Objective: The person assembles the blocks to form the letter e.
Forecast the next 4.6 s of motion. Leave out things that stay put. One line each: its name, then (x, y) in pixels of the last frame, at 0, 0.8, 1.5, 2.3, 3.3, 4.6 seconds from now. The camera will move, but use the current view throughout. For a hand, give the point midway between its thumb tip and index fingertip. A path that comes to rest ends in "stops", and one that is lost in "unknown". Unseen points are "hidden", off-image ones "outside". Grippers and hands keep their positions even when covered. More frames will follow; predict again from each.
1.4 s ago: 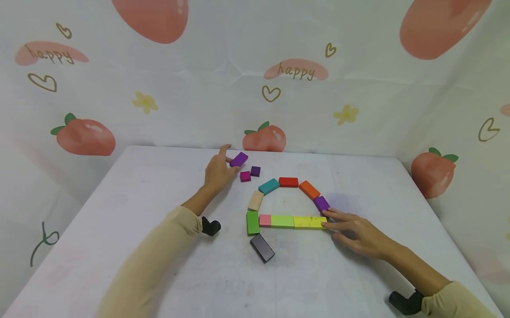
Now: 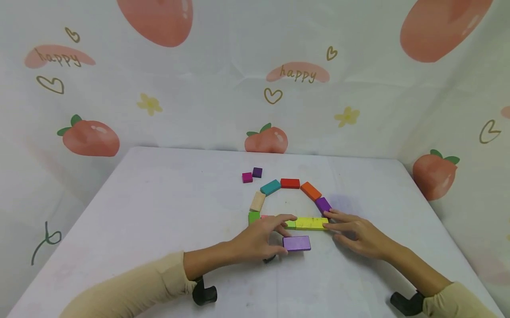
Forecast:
purple rectangular block: (296, 243) (291, 259) (290, 260) (289, 261) (295, 260) (295, 260)
left hand: (291, 236) (289, 253) (287, 255) (287, 257) (263, 188) (243, 170)

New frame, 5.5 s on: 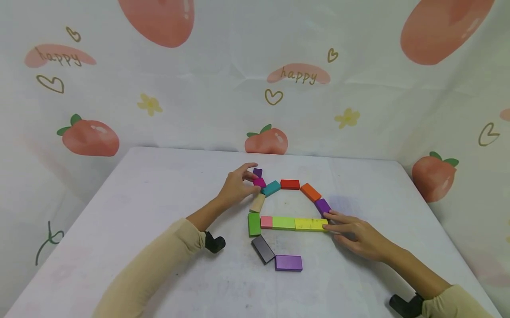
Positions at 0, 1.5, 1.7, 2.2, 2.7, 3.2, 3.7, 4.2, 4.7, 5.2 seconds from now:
magenta square block: (260, 183) (314, 261) stops
left hand: (257, 177) (316, 257) (315, 259) (313, 260) (312, 261) (314, 254) (288, 189) (258, 165) (254, 165) (254, 166)

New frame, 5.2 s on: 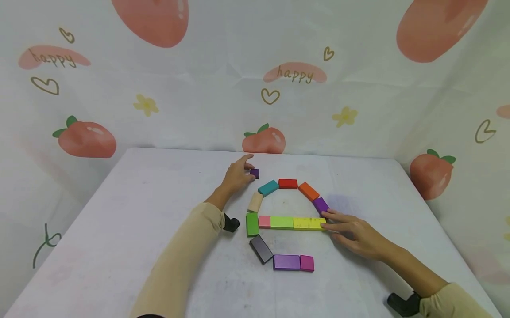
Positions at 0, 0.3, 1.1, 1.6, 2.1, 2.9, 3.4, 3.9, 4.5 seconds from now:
dark purple square block: (254, 173) (259, 174) (304, 214) (321, 251) (324, 263) stops
left hand: (251, 166) (257, 167) (305, 209) (326, 247) (330, 262) (326, 264) stops

